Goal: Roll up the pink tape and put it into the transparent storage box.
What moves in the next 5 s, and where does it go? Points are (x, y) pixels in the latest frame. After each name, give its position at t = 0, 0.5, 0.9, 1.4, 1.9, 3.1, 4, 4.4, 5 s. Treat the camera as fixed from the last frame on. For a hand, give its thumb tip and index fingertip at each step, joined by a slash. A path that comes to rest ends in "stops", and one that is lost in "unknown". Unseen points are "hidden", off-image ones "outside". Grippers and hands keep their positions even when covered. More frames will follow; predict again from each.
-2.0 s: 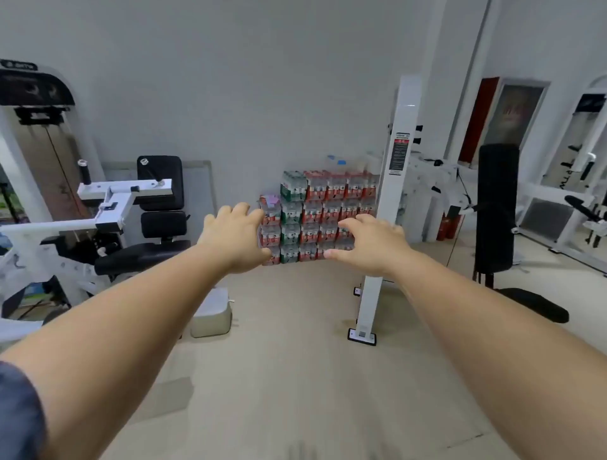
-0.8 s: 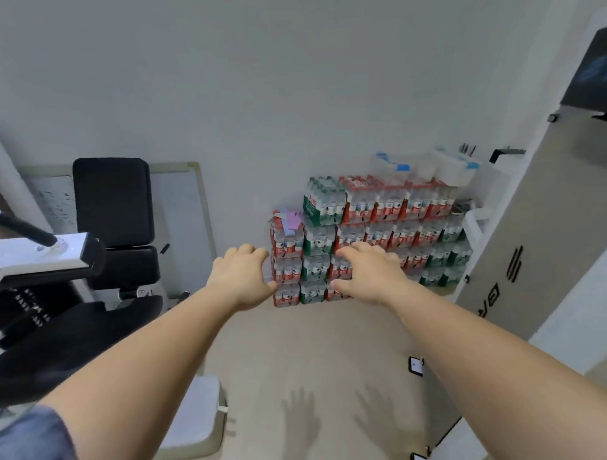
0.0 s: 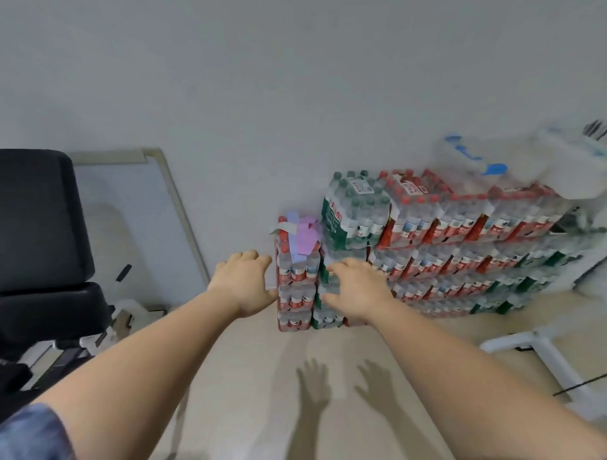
pink tape band: (306, 237) (306, 237) (306, 237) (306, 237) (307, 230) (354, 177) (431, 188) (418, 191) (416, 193)
left hand: (280, 287)/(268, 261) (279, 235)/(279, 224) (288, 238)/(291, 231) (295, 251)/(298, 245) (301, 242)/(300, 239) (353, 162)/(358, 160) (433, 171)/(438, 171) (414, 167)/(420, 167) (401, 169)/(408, 165)
right hand: (322, 295)/(329, 267) (308, 243)/(313, 235) (309, 243)/(311, 241) (307, 257)/(307, 251) (308, 243)/(308, 244) (361, 165)/(359, 164) (442, 173)/(441, 173) (423, 171)/(422, 171) (413, 171)/(411, 167)

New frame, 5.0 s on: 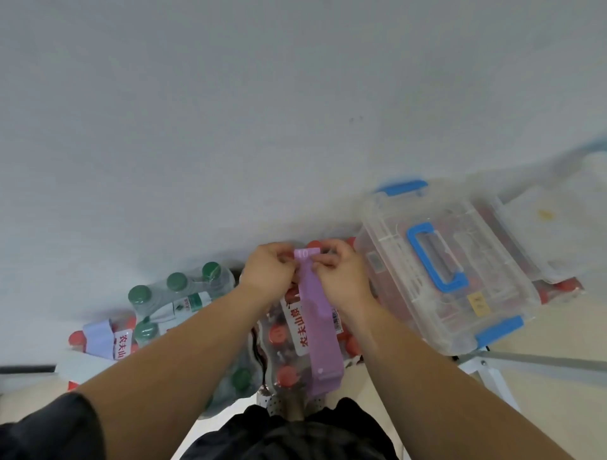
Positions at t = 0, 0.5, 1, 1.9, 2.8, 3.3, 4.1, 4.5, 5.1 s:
pale greenish-white tape band: (83, 367) (83, 367) (83, 367) (84, 365) (50, 374) (41, 404) outside (295, 372) (289, 332)
left hand: (292, 264)/(304, 262) (215, 305)/(214, 298) (36, 414)/(38, 405) (50, 363)/(63, 353) (11, 378)/(29, 356) outside (245, 459)/outside (278, 332)/(269, 350) (262, 275)/(256, 289)
right hand: (319, 263)/(316, 247) (244, 289)/(242, 292) (75, 376)/(80, 373) (81, 368)/(84, 356) (46, 370)/(64, 341) (51, 392)/(51, 391) (283, 439)/(285, 437) (300, 320)/(299, 322) (296, 297)/(302, 277)

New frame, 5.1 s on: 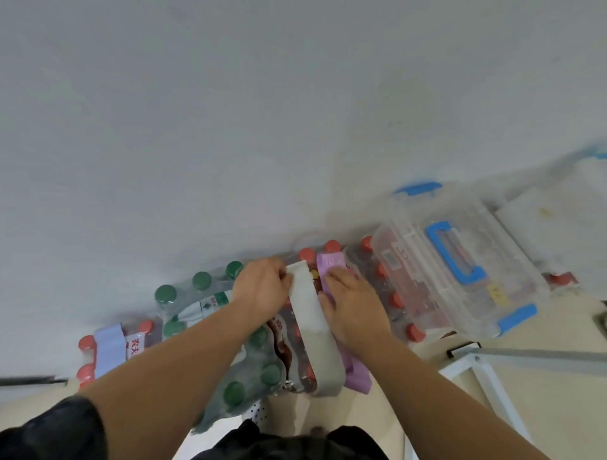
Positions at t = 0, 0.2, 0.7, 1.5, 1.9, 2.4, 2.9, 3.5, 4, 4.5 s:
pale greenish-white tape band: (315, 327) (317, 325) (308, 300) stops
lavender-blue tape band: (110, 350) (110, 350) (110, 350) (110, 350) (110, 350) (91, 393) (25, 453) outside (240, 401) (229, 347)
left hand: (287, 273)/(282, 286) (289, 262)/(286, 274) (279, 282)/(274, 277) (54, 388)/(46, 366) (67, 359)/(79, 338) (87, 349)/(90, 334) (41, 401)/(49, 412) (150, 459)/outside (207, 311)/(203, 327) (207, 266)/(208, 273)
right hand: (321, 294)/(323, 275) (316, 299)/(324, 267) (314, 290)/(316, 257) (100, 363)/(97, 340) (109, 353)/(112, 337) (103, 349)/(105, 342) (68, 416)/(84, 404) (184, 443)/(173, 433) (233, 312)/(231, 310) (227, 268)/(228, 265)

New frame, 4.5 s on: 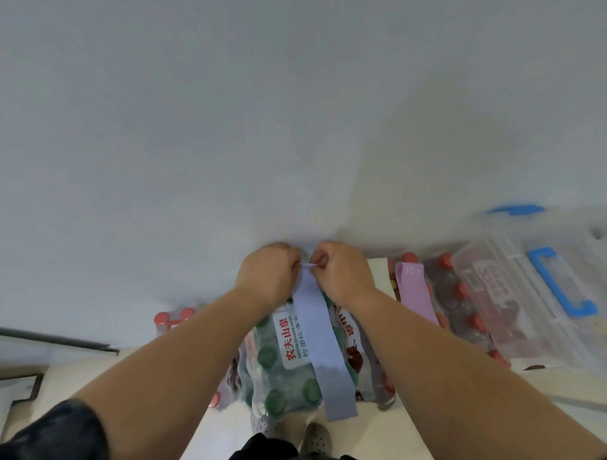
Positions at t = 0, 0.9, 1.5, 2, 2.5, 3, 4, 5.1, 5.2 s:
pink tape band: (416, 296) (416, 336) (408, 341) (446, 349) (520, 397) outside outside outside outside
lavender-blue tape band: (322, 343) (317, 324) stops
left hand: (294, 262)/(291, 269) (376, 283)/(368, 278) (409, 270)/(399, 267) (457, 302)/(458, 315) (576, 389)/(593, 390) outside outside outside outside
right hand: (310, 266)/(312, 264) (422, 286)/(420, 270) (424, 278)/(411, 268) (491, 295)/(474, 282) outside outside outside outside outside

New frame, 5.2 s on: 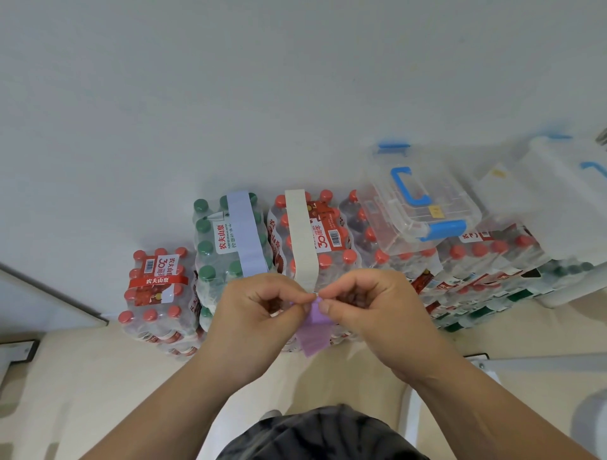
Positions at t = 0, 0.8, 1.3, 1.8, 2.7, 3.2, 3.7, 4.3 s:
pink tape band: (316, 327) (325, 321) (323, 326) (320, 326) (324, 326) (327, 331) (328, 331) (331, 323)
left hand: (298, 302)/(314, 300) (321, 290)/(326, 284) (320, 293)/(325, 286) (318, 296)/(324, 288) (321, 296)/(324, 291) (324, 298)/(327, 290) (327, 299)/(335, 288) (327, 297)/(334, 286)
right hand: (321, 304)/(318, 297) (331, 288)/(331, 283) (331, 295)/(331, 292) (329, 295)/(327, 291) (330, 297)/(333, 292) (336, 292)/(337, 289) (338, 294)/(339, 294) (343, 296)/(346, 287)

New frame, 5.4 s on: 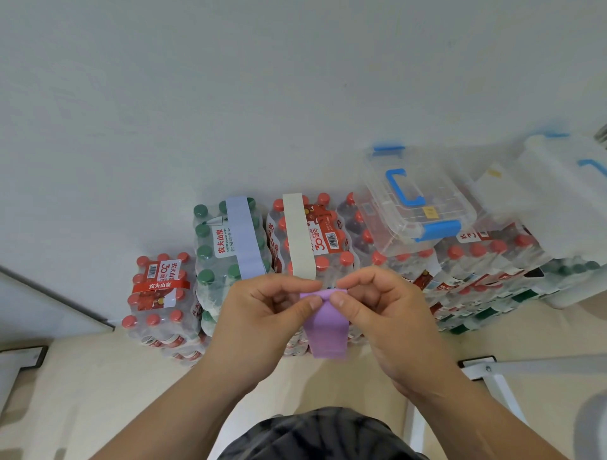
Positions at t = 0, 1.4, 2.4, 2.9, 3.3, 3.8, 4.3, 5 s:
pink tape band: (326, 323) (325, 313) (321, 319) (328, 311) (331, 301) (331, 303) (331, 300) (334, 308)
left hand: (317, 298)/(323, 283) (318, 288)/(324, 273) (319, 291)/(326, 278) (322, 287)/(328, 270) (322, 284)/(327, 268) (324, 286)/(328, 271) stops
right hand: (332, 294)/(337, 288) (333, 288)/(334, 282) (345, 285)/(343, 272) (338, 287)/(342, 277) (339, 288)/(342, 273) (345, 286)/(344, 276) (338, 290)/(341, 275) (341, 290)/(347, 281)

